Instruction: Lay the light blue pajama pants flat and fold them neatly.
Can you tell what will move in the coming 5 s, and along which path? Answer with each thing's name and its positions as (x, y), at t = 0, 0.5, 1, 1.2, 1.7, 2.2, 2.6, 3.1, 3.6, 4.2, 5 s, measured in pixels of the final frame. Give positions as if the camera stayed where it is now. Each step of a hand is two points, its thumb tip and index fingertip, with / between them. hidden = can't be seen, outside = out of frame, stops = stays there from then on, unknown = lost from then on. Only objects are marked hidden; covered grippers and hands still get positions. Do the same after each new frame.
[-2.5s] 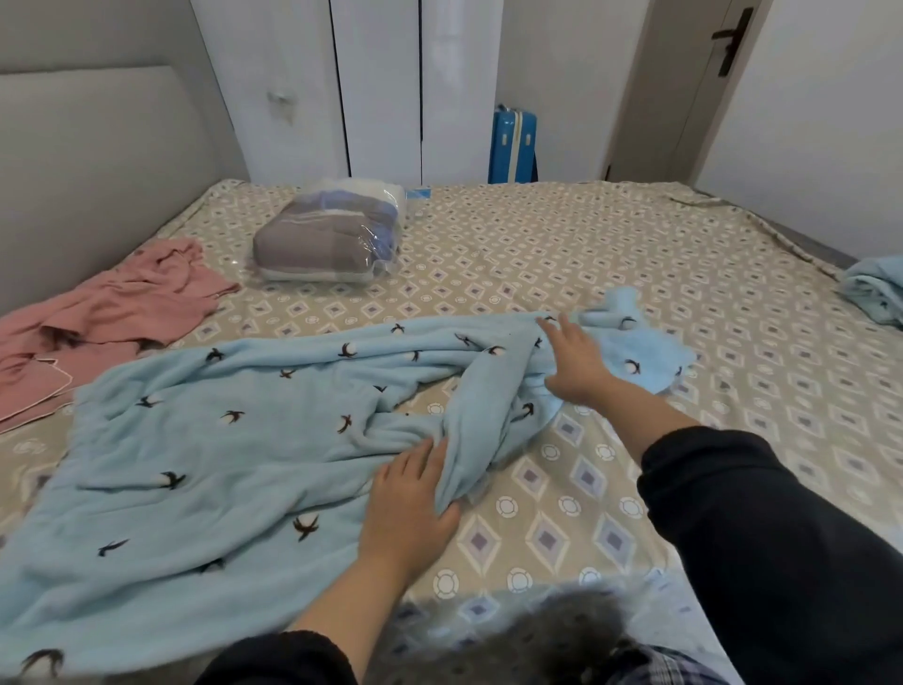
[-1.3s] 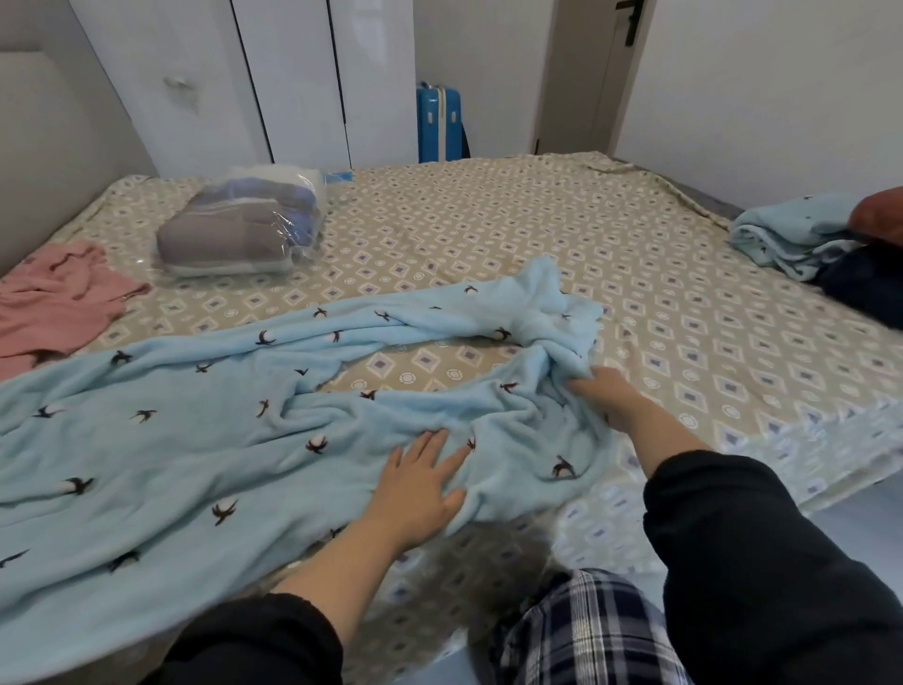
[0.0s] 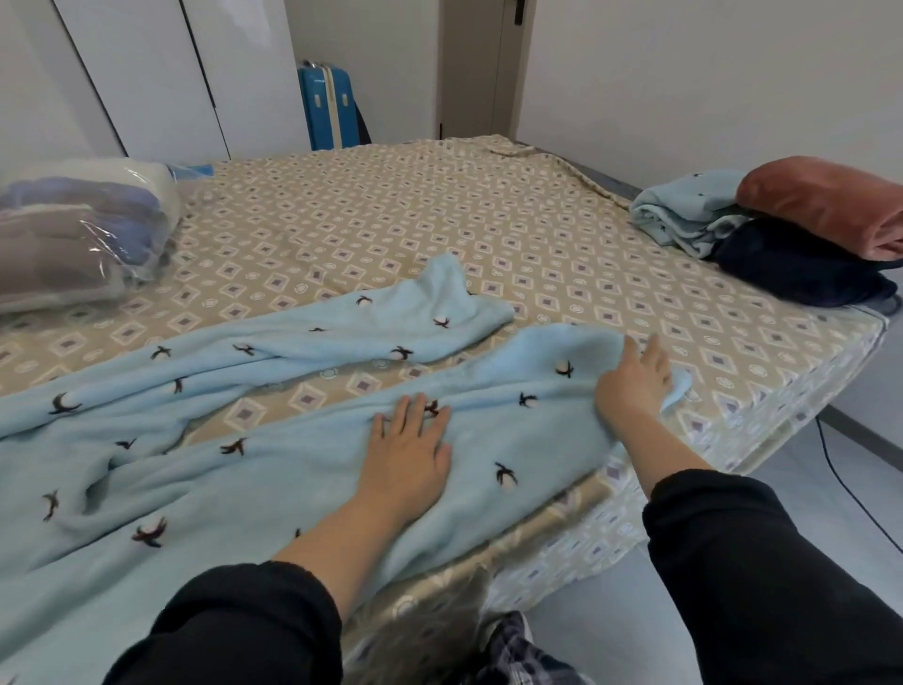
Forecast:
light blue pajama pants: (183, 487) (185, 483) (186, 484) (187, 489) (155, 492) (116, 536) (102, 535) (98, 538) (91, 550) (78, 568) (143, 520)
left hand: (444, 437)/(444, 399) (441, 443)/(444, 402) (438, 448)/(434, 399) (438, 445)/(433, 397) (408, 504)/(407, 453) outside/(161, 664) outside outside outside outside (93, 623)/(61, 559)
right hand: (624, 376)/(641, 335) (605, 340)/(614, 341) (505, 385)/(499, 358) (545, 357)/(563, 332) (486, 416)/(499, 387) (337, 558)/(346, 516) (297, 628)/(289, 582) (347, 579)/(331, 579) (346, 620)/(318, 606) (316, 613)/(313, 633) (260, 545)/(257, 488)

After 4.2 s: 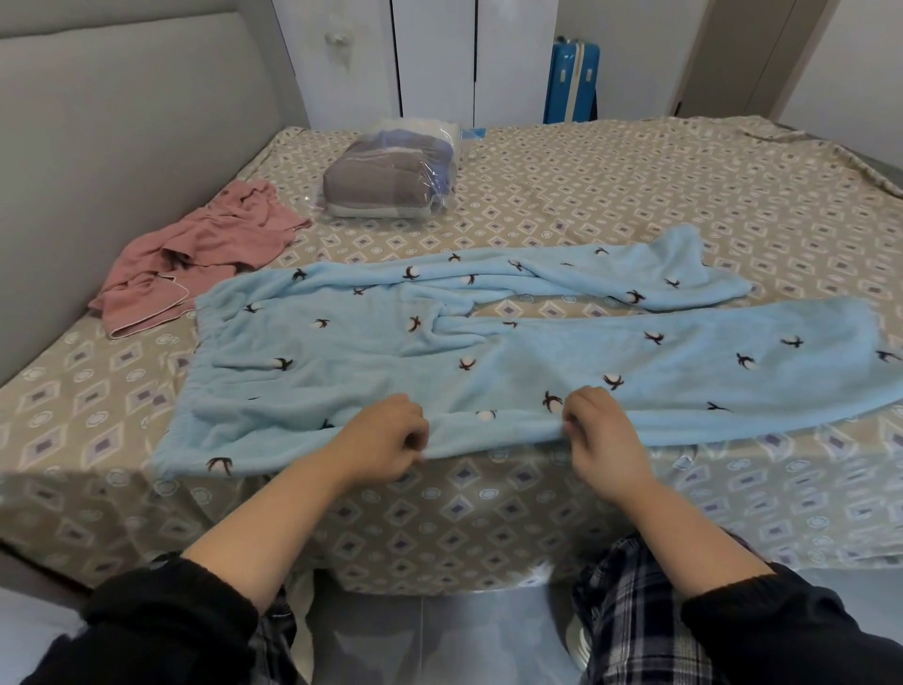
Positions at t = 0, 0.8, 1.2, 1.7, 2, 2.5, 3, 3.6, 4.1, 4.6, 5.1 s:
light blue pajama pants: (460, 346) (458, 348) (456, 349) (460, 331) (456, 336) (454, 348) (463, 338) (471, 340) stops
left hand: (417, 453)/(413, 452) (430, 392)/(414, 355) (426, 380)/(404, 345) (487, 351)/(481, 315) (519, 338)/(517, 306) (539, 318)/(542, 284) (552, 310)/(555, 282) (537, 314)/(541, 299) (507, 262)/(493, 237) (523, 239)/(499, 214) (447, 283)/(446, 283)
right hand: (571, 428)/(572, 435) (522, 388)/(520, 356) (505, 351)/(513, 325) (548, 347)/(547, 319) (636, 301)/(646, 276) (670, 283)/(731, 265) (742, 194)/(783, 212) (697, 261)/(700, 260) (651, 252)/(662, 235) (625, 245)/(655, 224) (537, 283)/(544, 273)

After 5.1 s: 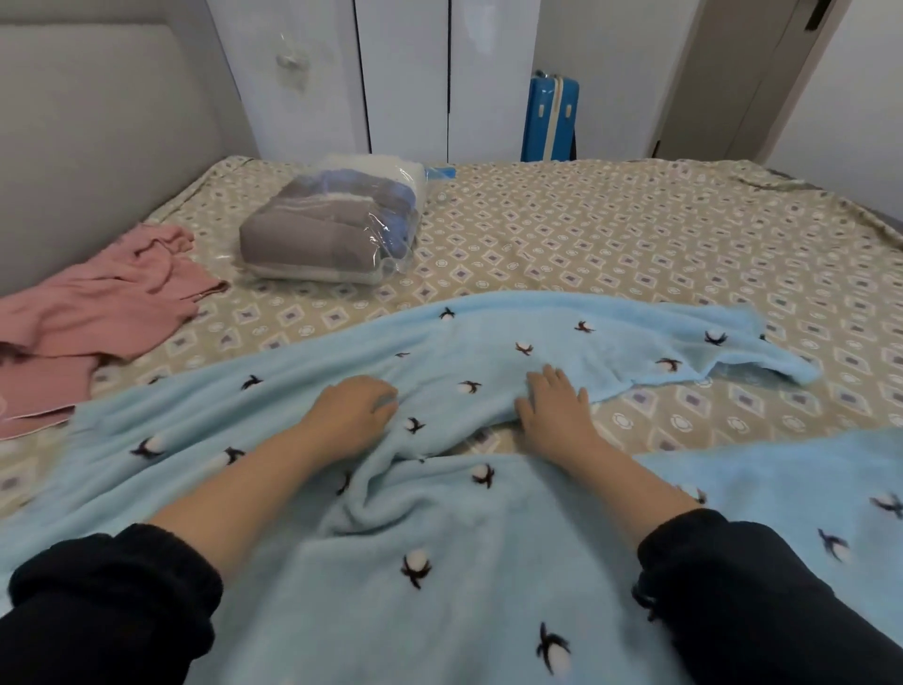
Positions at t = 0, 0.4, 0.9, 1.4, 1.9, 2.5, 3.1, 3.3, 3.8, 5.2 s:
light blue pajama pants: (430, 473) (414, 489) (404, 503) (383, 519) (390, 509) (417, 471) (422, 464) (399, 475) (332, 544) outside
left hand: (394, 396)/(395, 389) (252, 446)/(248, 416) (161, 567)/(148, 510) outside (137, 597)/(147, 530) (137, 412)/(90, 396) (118, 414)/(109, 392) (106, 393)/(98, 401) (25, 537)/outside outside
right hand: (521, 393)/(530, 373) (472, 474)/(492, 435) (379, 562)/(413, 497) (314, 617)/(335, 539) (308, 584)/(317, 503) (364, 453)/(380, 409) (351, 444)/(377, 404) (352, 449)/(375, 399) (311, 413)/(300, 409) outside

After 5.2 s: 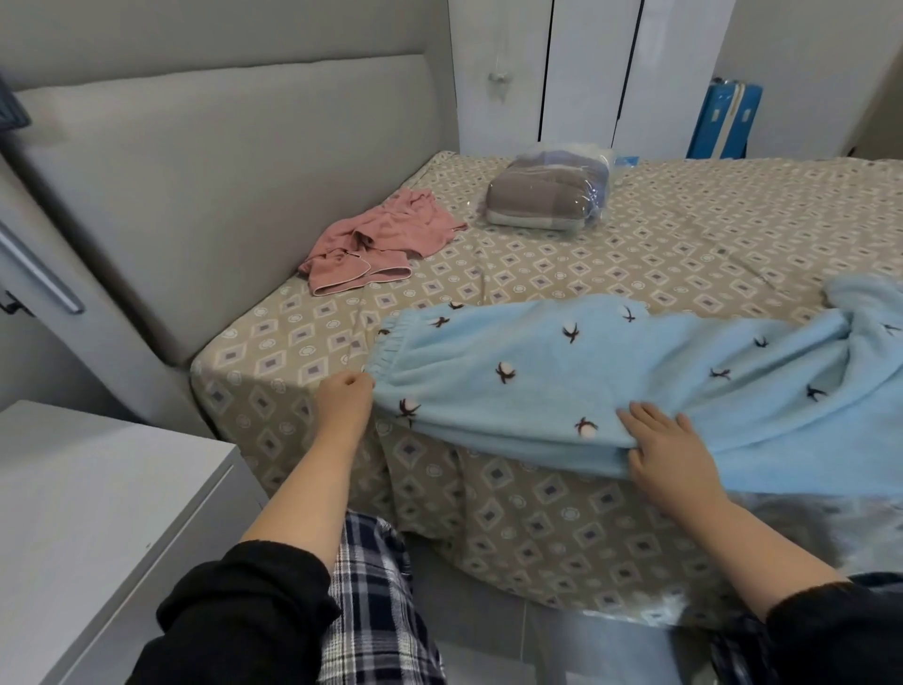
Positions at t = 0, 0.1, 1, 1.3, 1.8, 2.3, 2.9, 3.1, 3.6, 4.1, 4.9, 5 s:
light blue pajama pants: (649, 381) (649, 380) (619, 373) (621, 377) (620, 378) (619, 372) (515, 351) (533, 355) (529, 357) (532, 353) (544, 358) (549, 357)
left hand: (363, 379)/(374, 382) (373, 374)/(361, 384) (393, 321)/(386, 337) (433, 310)/(388, 314) (413, 320)/(373, 321) (398, 336)/(385, 330) (418, 342)/(410, 312) (435, 360)/(429, 337) (526, 413)/(531, 382) (494, 388)/(502, 385) (571, 424)/(548, 425) (586, 420)/(563, 422)
right hand: (640, 450)/(627, 422) (643, 451)/(629, 425) (558, 366)/(577, 339) (561, 366)/(579, 338) (561, 366)/(576, 338) (553, 356)/(569, 327) (485, 359)/(501, 334) (504, 369)/(507, 343) (595, 420)/(592, 376) (685, 385)/(674, 379) (673, 438)/(681, 442) (676, 433)/(687, 441)

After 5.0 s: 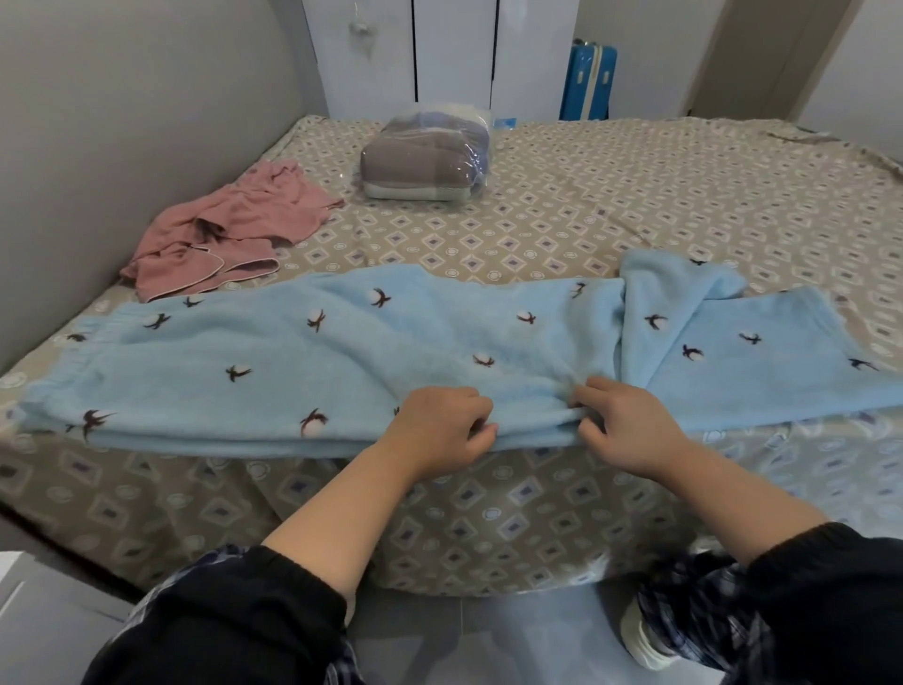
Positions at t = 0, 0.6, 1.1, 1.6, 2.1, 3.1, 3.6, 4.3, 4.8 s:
light blue pajama pants: (444, 353) (441, 359) (453, 354) (465, 361) (480, 356) (489, 365) (476, 371) (487, 366) (481, 363)
left hand: (492, 418)/(468, 426) (592, 359)/(566, 324) (595, 367)/(579, 331) (654, 388)/(649, 347) (668, 381)/(678, 371) (689, 382)/(670, 345) (690, 384)/(671, 342) (689, 385)/(668, 339) (621, 356)/(602, 322)
right hand: (583, 416)/(595, 422) (659, 317)/(658, 306) (662, 311)/(664, 312) (717, 338)/(752, 306) (838, 334)/(830, 322) (854, 385)/outside (791, 299)/(808, 316) (755, 310)/(785, 284) (802, 353)/(813, 333)

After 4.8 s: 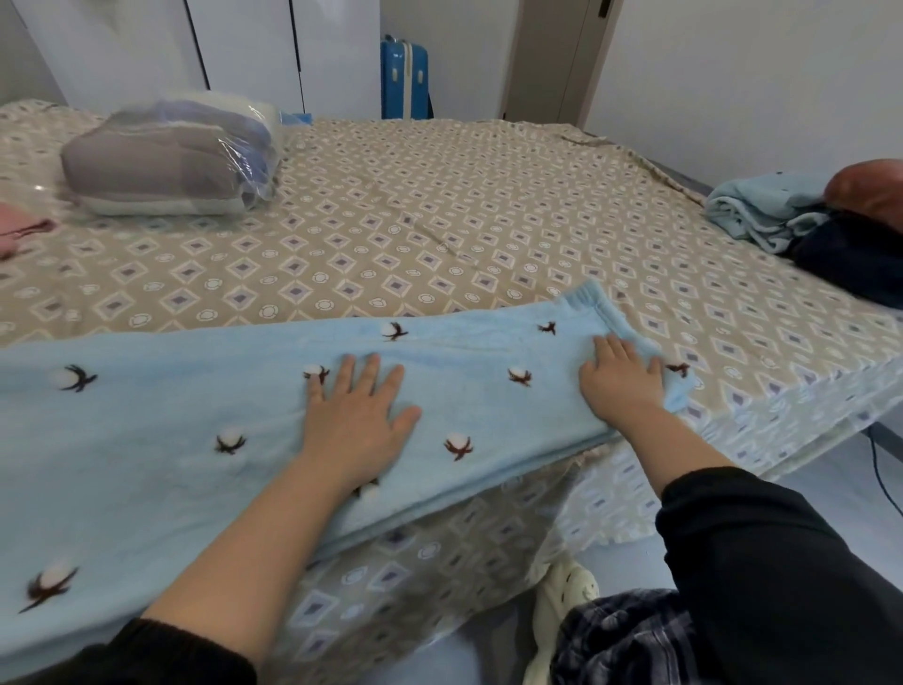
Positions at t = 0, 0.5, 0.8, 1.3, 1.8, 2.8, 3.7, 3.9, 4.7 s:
light blue pajama pants: (247, 438) (244, 440) (241, 447) (243, 443) (244, 444) (184, 457) (179, 467) (158, 483) (161, 463)
left hand: (415, 400)/(396, 359) (416, 396)/(387, 348) (416, 400)/(393, 350) (416, 396)/(394, 348) (408, 395)/(393, 352) (170, 480)/(154, 426) outside outside outside
right hand: (592, 360)/(601, 336) (455, 343)/(446, 312) (531, 313)/(530, 307) (490, 352)/(478, 327) (458, 363)/(466, 332) (283, 434)/(303, 387) (179, 503)/(183, 444) (152, 613)/(147, 517) (129, 536)/(152, 460)

